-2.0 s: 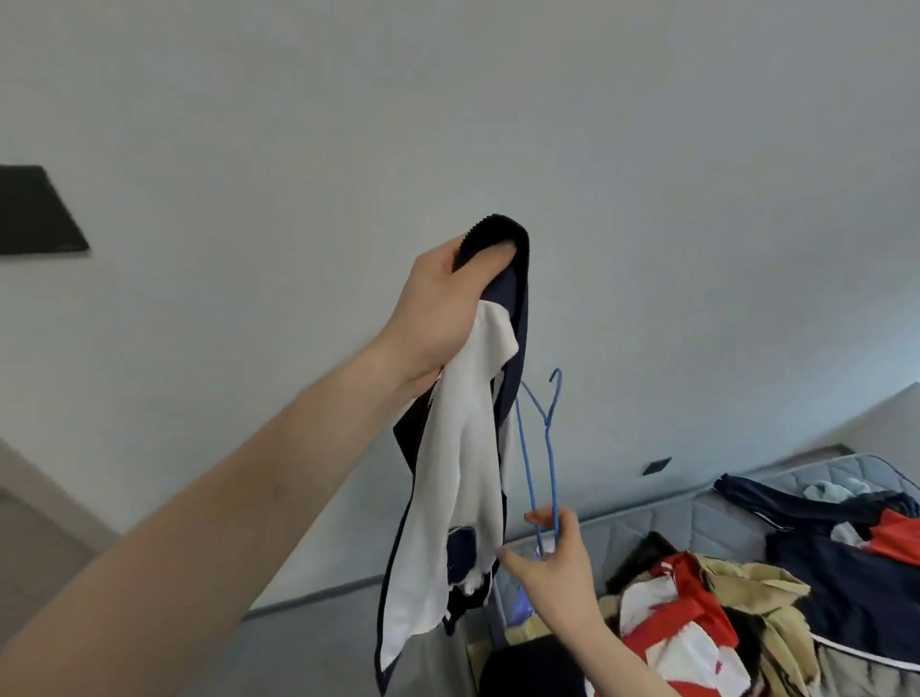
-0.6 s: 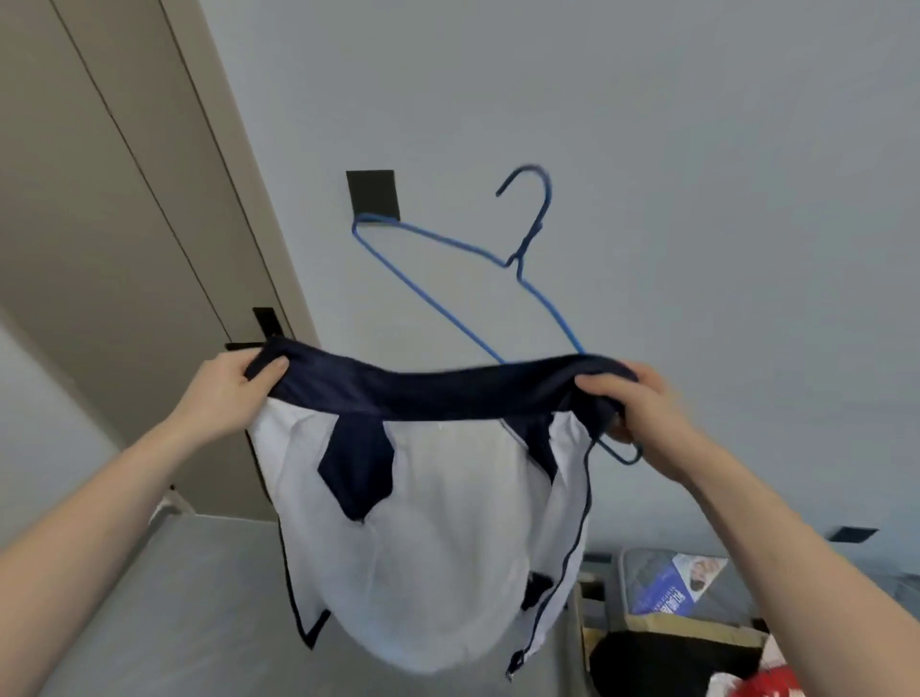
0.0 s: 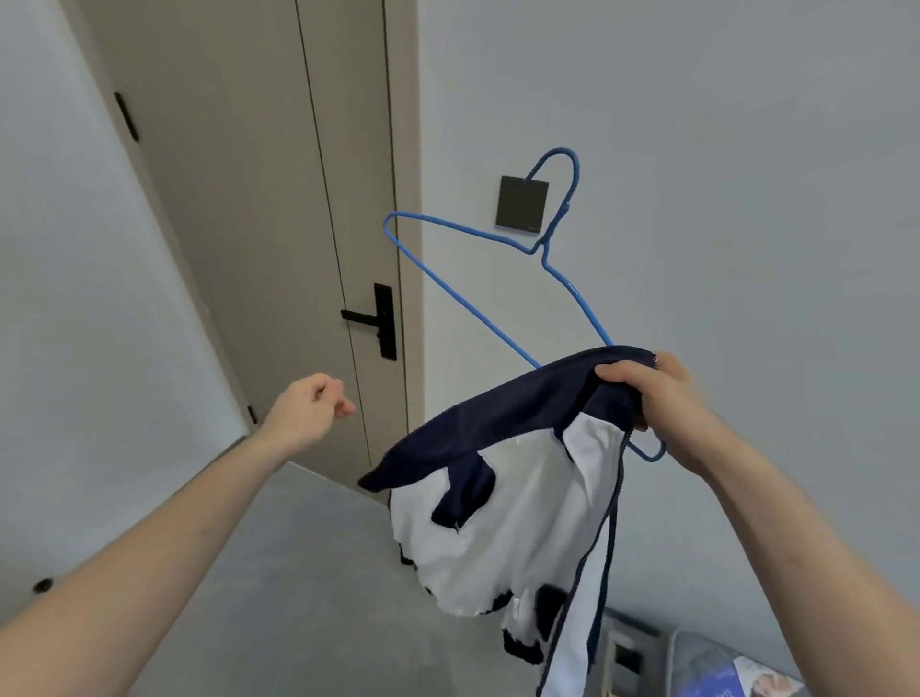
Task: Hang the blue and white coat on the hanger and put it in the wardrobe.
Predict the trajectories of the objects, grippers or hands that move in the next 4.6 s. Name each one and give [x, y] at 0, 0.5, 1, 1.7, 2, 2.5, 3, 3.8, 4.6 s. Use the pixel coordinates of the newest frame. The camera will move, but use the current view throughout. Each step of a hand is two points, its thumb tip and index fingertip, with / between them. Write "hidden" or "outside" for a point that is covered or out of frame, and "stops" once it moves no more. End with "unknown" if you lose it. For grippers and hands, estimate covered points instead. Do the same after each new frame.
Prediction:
navy blue and white coat: [517, 496] [512, 496] [520, 476] [399, 547] [363, 605] outside hidden hidden hidden
blue wire hanger: [525, 295] [451, 274] [363, 319] [217, 338] [116, 363] [160, 524] outside hidden outside
left hand: [337, 381]/[348, 405] [461, 507]/[463, 510] [431, 506]/[412, 485] [340, 612]/[257, 601] outside unknown
right hand: [596, 369]/[608, 385] [538, 342]/[538, 358] [470, 386]/[491, 377] [401, 412]/[359, 410] [355, 462]/[322, 454] [311, 543]/[307, 537] outside outside outside

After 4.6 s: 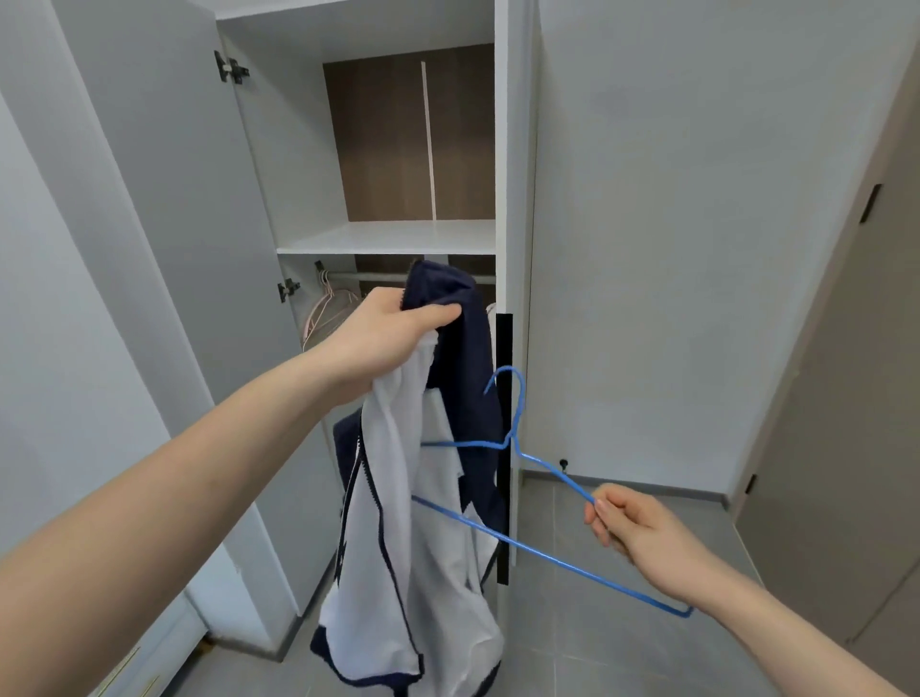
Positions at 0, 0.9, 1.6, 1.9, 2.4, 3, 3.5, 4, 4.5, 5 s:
navy blue and white coat: [417, 496] [430, 479] [428, 481] [412, 481] [471, 474] [477, 410] [524, 439] [509, 431] [548, 449] [532, 461]
blue wire hanger: [515, 489] [534, 426] [535, 366] [509, 353] [478, 382] [479, 316] [531, 261] [500, 307] [514, 329] [484, 340]
left hand: [453, 309]/[462, 314] [433, 377]/[469, 332] [447, 312]/[446, 329] [417, 301]/[418, 316] [383, 353]/[345, 368] [371, 282]/[375, 294] [417, 288]/[422, 299] [399, 309]/[391, 319] [447, 357]/[445, 369] [499, 393]/[442, 359]
right hand: [595, 502]/[591, 529] [586, 454]/[603, 501] [503, 506]/[502, 510] [492, 481]/[483, 487] [626, 308]/[616, 322] [612, 211]/[605, 234] [457, 358]/[458, 354] [610, 325]/[595, 313] [624, 378]/[658, 398] [577, 402]/[592, 427]

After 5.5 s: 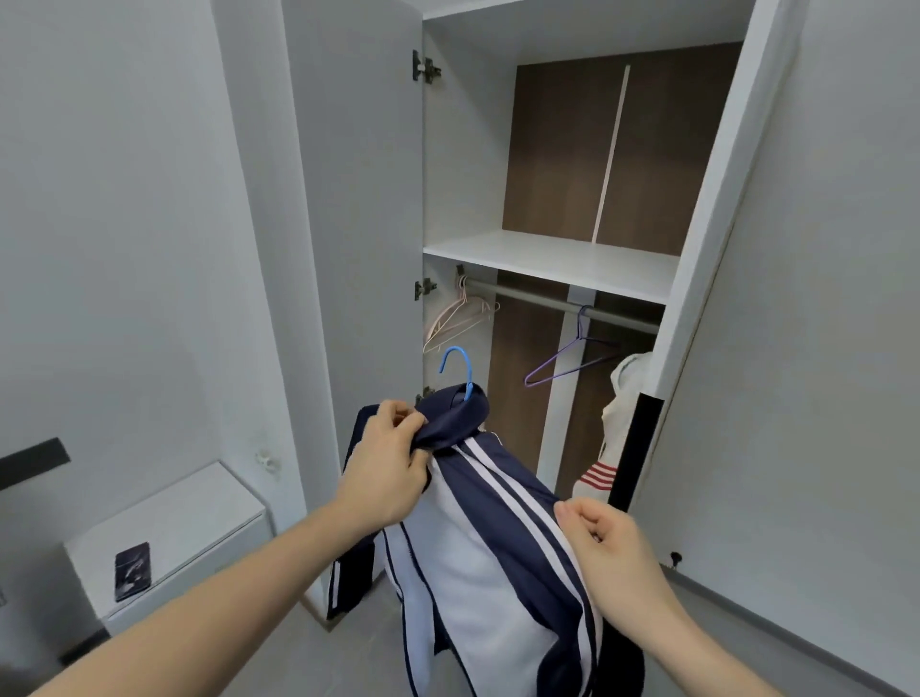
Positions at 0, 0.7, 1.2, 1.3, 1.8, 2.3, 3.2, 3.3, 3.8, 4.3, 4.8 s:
navy blue and white coat: [489, 553] [494, 504] [550, 457] [560, 453] [588, 439] [592, 432] [591, 431] [597, 425] stops
blue wire hanger: [466, 388] [531, 365] [573, 345] [585, 339] [625, 325] hidden hidden hidden hidden hidden hidden
purple wire hanger: [572, 356] [572, 356] [572, 356] [572, 356] [572, 356] [572, 356] [572, 356] [572, 356] [566, 351] [554, 344] [571, 342]
left hand: [415, 448]/[425, 441] [442, 382]/[439, 365] [487, 288]/[490, 275] [498, 274]/[503, 262] [531, 247]/[534, 245] [537, 259]/[545, 255] stops
right hand: [557, 506]/[576, 548] [524, 455]/[521, 480] [551, 405]/[535, 409] [562, 395]/[553, 409] [588, 365]/[579, 377] [598, 351]/[586, 360] [586, 357]/[600, 357] [559, 347]/[566, 348] [535, 361]/[544, 358] [539, 349]/[531, 354] [551, 348]/[543, 351]

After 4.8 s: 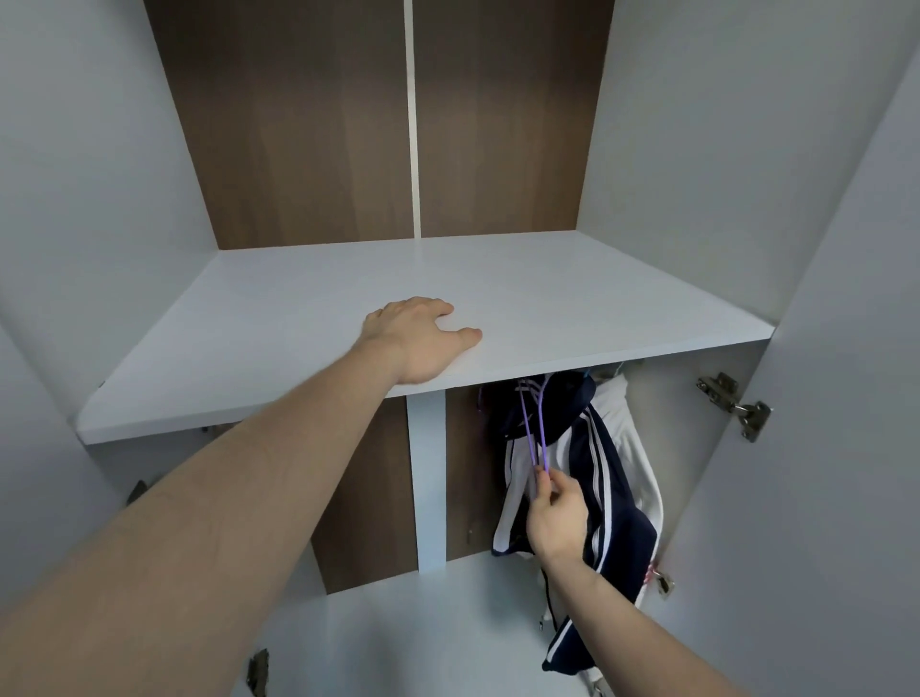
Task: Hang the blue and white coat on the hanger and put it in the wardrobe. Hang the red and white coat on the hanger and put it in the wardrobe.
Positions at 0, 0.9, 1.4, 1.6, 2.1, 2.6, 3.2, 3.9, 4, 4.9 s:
purple wire hanger: [536, 431] [830, 667] hidden hidden hidden hidden hidden hidden hidden hidden
left hand: [474, 324]/[449, 305] [533, 387]/[522, 366] outside unknown
right hand: [545, 474]/[533, 485] outside unknown

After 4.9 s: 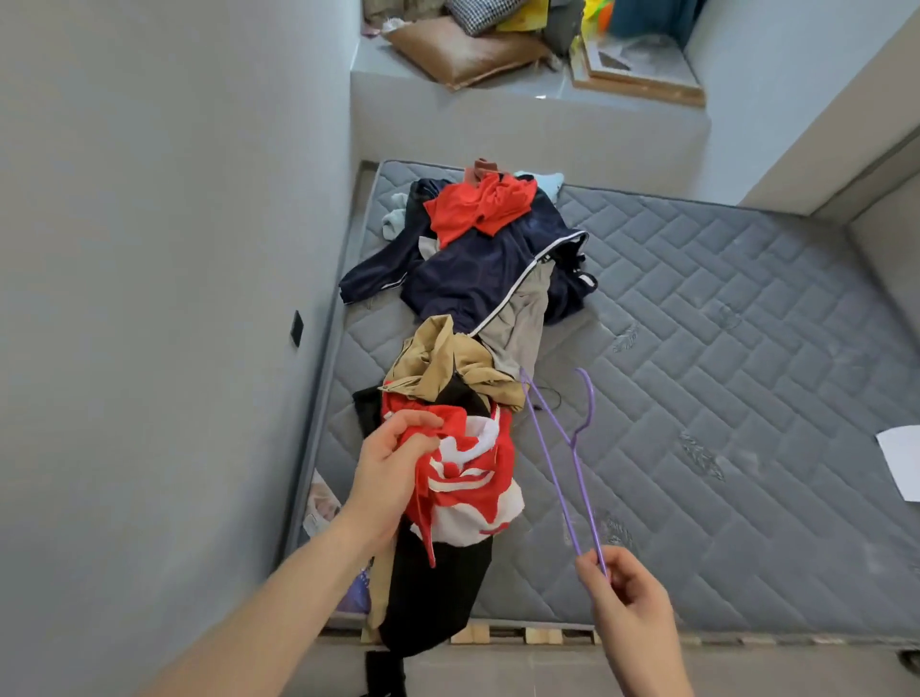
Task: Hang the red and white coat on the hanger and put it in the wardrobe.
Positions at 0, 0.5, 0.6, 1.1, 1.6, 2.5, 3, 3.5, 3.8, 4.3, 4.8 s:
purple wire hanger: [568, 467] [569, 358] [675, 338] [730, 599] outside [855, 616] [862, 547] [708, 396] [722, 431] outside outside
red and white coat: [460, 474] [514, 496] [530, 488] [514, 630] outside outside [578, 542] [569, 588] [563, 645] outside outside
left hand: [435, 441]/[444, 433] [721, 478]/[717, 487] outside unknown
right hand: [574, 568]/[580, 579] [599, 676]/[595, 537] [685, 617]/[690, 558] outside outside [776, 659]/outside [807, 589]/outside [731, 464]/[742, 468] [736, 486]/[783, 480] outside outside

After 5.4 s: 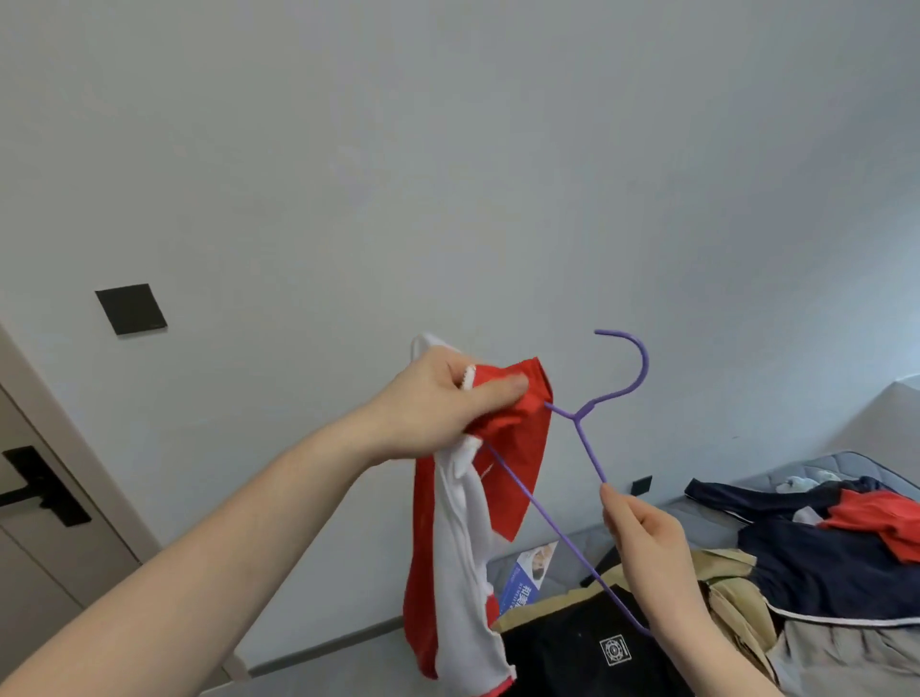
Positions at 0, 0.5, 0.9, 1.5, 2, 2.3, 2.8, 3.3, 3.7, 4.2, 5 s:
purple wire hanger: [568, 460] [577, 433] [577, 423] [572, 345] [500, 349] [514, 353] [507, 341] [485, 315] [504, 312] [555, 344] [488, 286]
red and white coat: [467, 517] [481, 446] [448, 498] [415, 486] [436, 475] [461, 451] [453, 433] [421, 429] [459, 454] [509, 494] [491, 426]
left hand: [527, 384]/[493, 420] [479, 372]/[498, 321] [472, 331]/[438, 339] [440, 273]/[409, 291] [378, 316]/[356, 343] [392, 318]/[350, 330] [385, 269]/[343, 270] [333, 252]/[316, 253] [358, 287]/[337, 297] [454, 371]/[421, 385] [371, 299]/[361, 325]
right hand: [599, 484]/[627, 543] [618, 464]/[626, 522] [707, 460]/[677, 457] [465, 505]/[458, 493] [614, 352]/[598, 353] [640, 276]/[625, 299] [651, 245]/[647, 276] [569, 334]/[560, 358] [481, 335]/[482, 357] [494, 312]/[492, 336] [538, 363]/[549, 327]

